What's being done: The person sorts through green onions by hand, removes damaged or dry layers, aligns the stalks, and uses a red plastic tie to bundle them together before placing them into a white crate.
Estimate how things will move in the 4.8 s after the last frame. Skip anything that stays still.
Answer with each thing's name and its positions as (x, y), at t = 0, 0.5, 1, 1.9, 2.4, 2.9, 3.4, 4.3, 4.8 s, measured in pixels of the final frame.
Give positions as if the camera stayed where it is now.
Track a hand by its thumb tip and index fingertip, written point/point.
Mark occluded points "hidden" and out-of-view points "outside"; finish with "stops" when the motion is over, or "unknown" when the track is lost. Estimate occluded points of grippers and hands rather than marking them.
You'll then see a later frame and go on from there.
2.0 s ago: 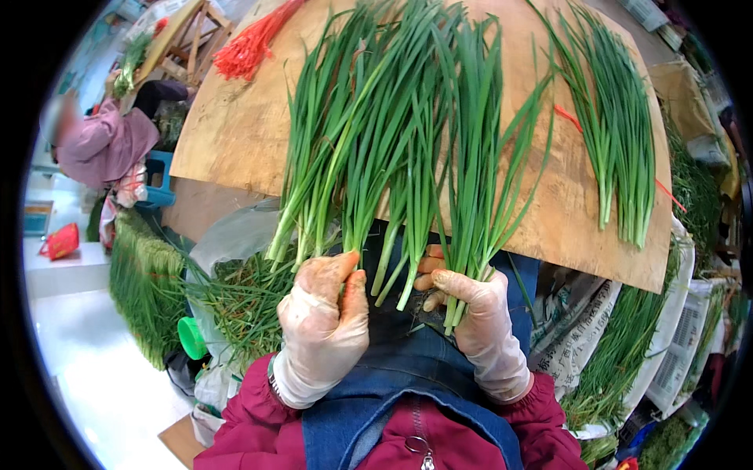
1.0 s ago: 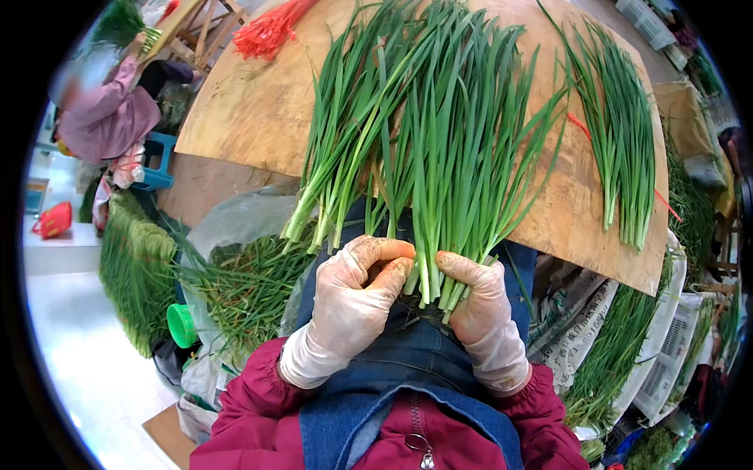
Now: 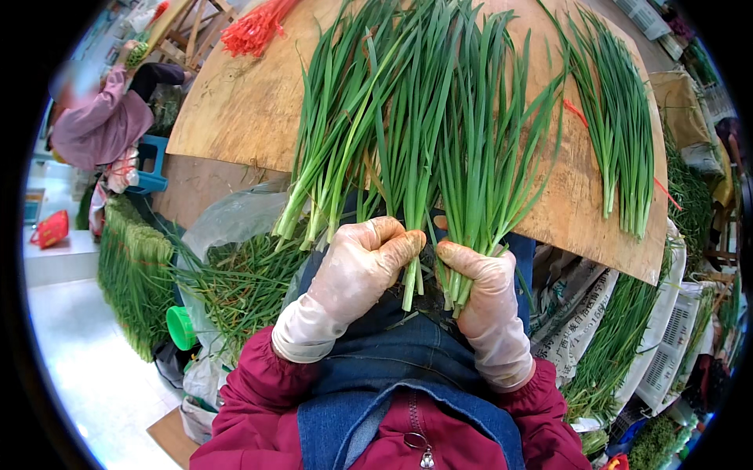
bunch of green onions: (485, 170) (479, 172) (485, 172) (501, 164) (509, 162) (499, 165) (500, 171) (515, 170) (508, 164)
left hand: (422, 235)/(412, 259) (429, 247)/(426, 258) (415, 253)/(410, 253) (235, 307)/(222, 281) (378, 239)/(363, 231) (214, 334)/(210, 330) (394, 239)/(386, 240) (363, 259)/(367, 247) (451, 284)/(461, 261)
right hand: (444, 246)/(444, 225) (443, 251)/(435, 237) (471, 248)/(454, 230) (467, 241)/(451, 224) (482, 242)/(464, 224) (465, 246)/(452, 232) (463, 246)/(451, 232) (484, 251)/(464, 230) (476, 245)/(459, 226)

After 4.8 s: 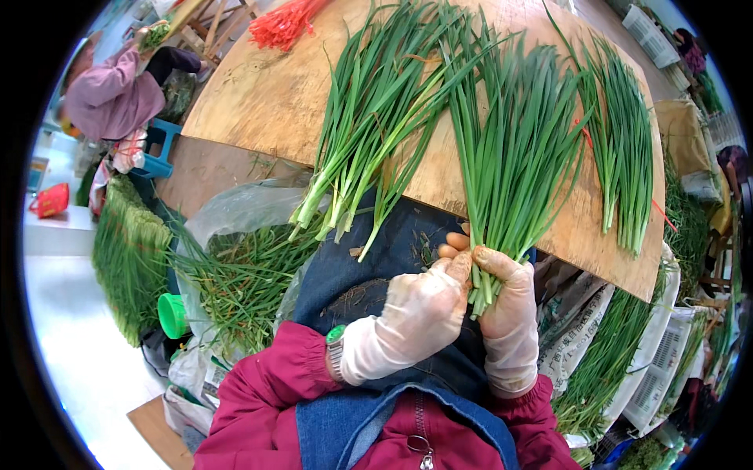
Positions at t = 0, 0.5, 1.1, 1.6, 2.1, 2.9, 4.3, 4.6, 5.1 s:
bunch of green onions: (518, 176) (541, 191) (547, 182) stops
small bunch of green onions: hidden hidden (445, 225) (444, 222) (449, 219) (460, 214) (441, 170) (441, 173) (445, 185)
left hand: (457, 286)/(468, 265) (386, 226)/(377, 220) (426, 267)/(427, 270) (388, 255)/(389, 263) (234, 351)/(236, 354) (335, 280)/(343, 266) (354, 105)/(360, 105) (215, 110)/(234, 107) (400, 223)/(403, 225)
right hand: (484, 250)/(468, 231) (550, 254)/(558, 253) (450, 256)/(435, 267) (449, 250)/(432, 255) (435, 256)/(426, 248) (445, 255)/(433, 248) (425, 235)/(418, 223) (424, 238)/(417, 226) (424, 239)/(425, 225)

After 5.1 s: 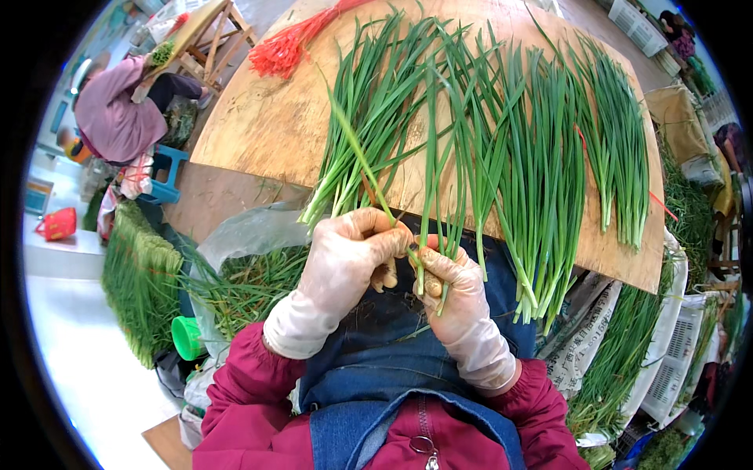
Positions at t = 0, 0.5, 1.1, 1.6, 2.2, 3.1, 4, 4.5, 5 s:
small bunch of green onions: (442, 200) (447, 195) (468, 187) (462, 186) (437, 181) (448, 183) (440, 179) (428, 185) (446, 195)
thin yellowed onion stalk: (367, 170) (336, 232) (413, 137) (181, 290) hidden hidden hidden hidden hidden
left hand: (402, 240)/(405, 242) (332, 264)/(348, 251) (357, 136)/(358, 135) (176, 309)/(175, 308) (350, 209)/(346, 215) (274, 294)/(266, 289) (324, 229)/(318, 217) (387, 287)/(388, 262) (339, 196)/(342, 200)
right hand: (426, 253)/(427, 239) (440, 257)/(422, 242) (467, 257)/(436, 240) (457, 246)/(430, 235) (410, 222)/(405, 218) (433, 227)/(418, 226) (421, 238)/(409, 233) (417, 257)/(416, 254) (420, 263)/(418, 248)

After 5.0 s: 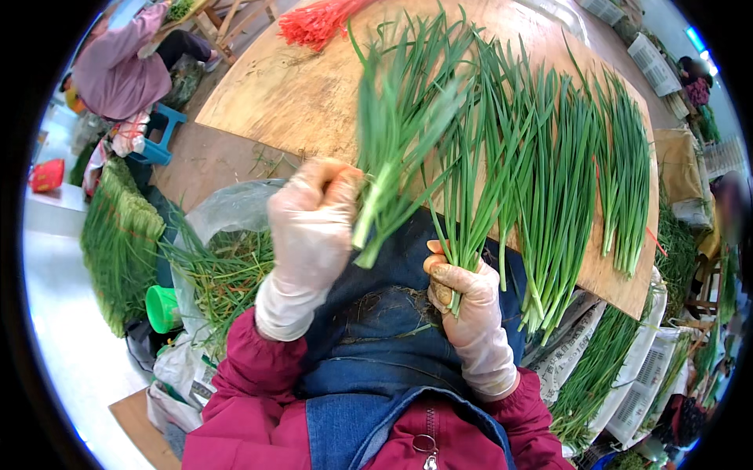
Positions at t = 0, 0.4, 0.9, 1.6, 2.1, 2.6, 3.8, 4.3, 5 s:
small bunch of green onions: (473, 200) (460, 199) (457, 200) (469, 197) (479, 183) (478, 191) (483, 185) (487, 188) (494, 187)
left hand: (373, 183)/(373, 187) (419, 232)/(419, 236) (327, 168)/(326, 169) (387, 280)/(390, 277) (440, 268)/(435, 272) (250, 291)/(250, 297) (400, 262)/(399, 251) (376, 239)/(363, 213) (358, 106)/(358, 110)
right hand: (439, 262)/(436, 247) (445, 256)/(440, 249) (437, 266)/(440, 251) (466, 261)/(434, 242) (453, 261)/(431, 259) (461, 262)/(440, 252) (459, 253)/(439, 243) (463, 256)/(443, 246) (481, 258)/(455, 250)

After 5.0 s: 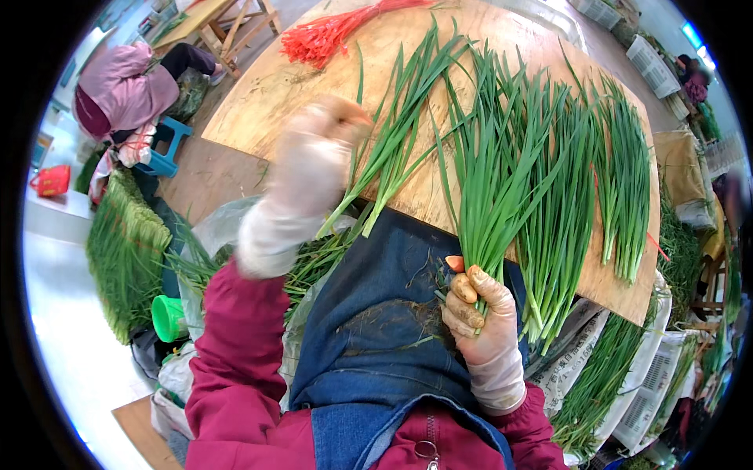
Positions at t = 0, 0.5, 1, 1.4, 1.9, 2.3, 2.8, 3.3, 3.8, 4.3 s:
small bunch of green onions: (492, 200) (490, 199) (461, 174) (457, 186) (450, 187) (459, 192) (458, 196) (472, 199) stops
left hand: (354, 123)/(354, 127) (314, 237)/(301, 219) (334, 223)/(331, 215) (369, 231)/(364, 223) (400, 262)/(395, 267) (388, 277)/(387, 286) (415, 277)/(410, 284) (410, 276)/(403, 289) (407, 271)/(401, 282) (404, 269)/(403, 283)
right hand: (479, 271)/(454, 264) (474, 269)/(450, 261) (412, 222)/(398, 220) (405, 255)/(402, 247) (413, 246)/(407, 252) (422, 248)/(412, 243) (422, 257)/(418, 251) (426, 258)/(421, 251) (430, 255)/(420, 244) (436, 263)/(424, 242)

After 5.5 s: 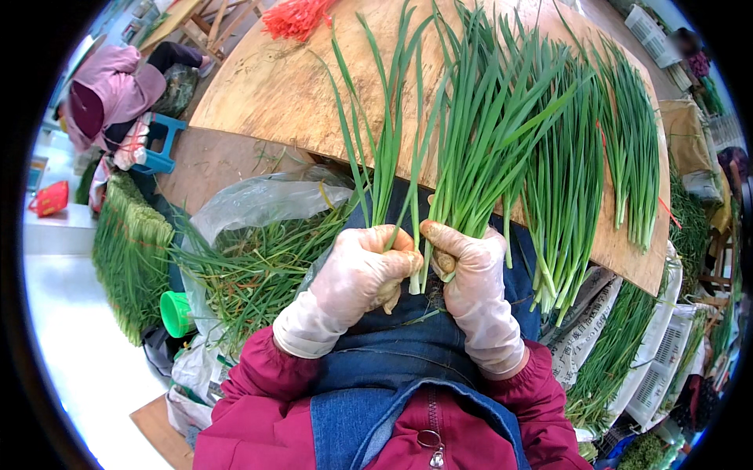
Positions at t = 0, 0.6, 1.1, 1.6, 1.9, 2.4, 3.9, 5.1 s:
bunch of green onions: (565, 188) (565, 188) (565, 188) (565, 188) (565, 188) (565, 188) (510, 169) (515, 65)
small bunch of green onions: (478, 162) (475, 155) (478, 144) (484, 143) (529, 162) (509, 162) (494, 168) (509, 57)
left hand: (417, 258)/(408, 264) (264, 300)/(253, 286) (404, 225)/(408, 207) (421, 202)/(427, 196) (491, 214)/(475, 239) (503, 207)/(465, 236) (514, 243)/(499, 214) (503, 230)/(468, 105)
right hand: (429, 228)/(433, 213) (443, 222)/(435, 211) (440, 223)/(431, 223) (453, 228)/(440, 221) (502, 240)/(483, 244) (634, 286)/(612, 286) (475, 290)/(464, 265) (501, 118)/(496, 78)

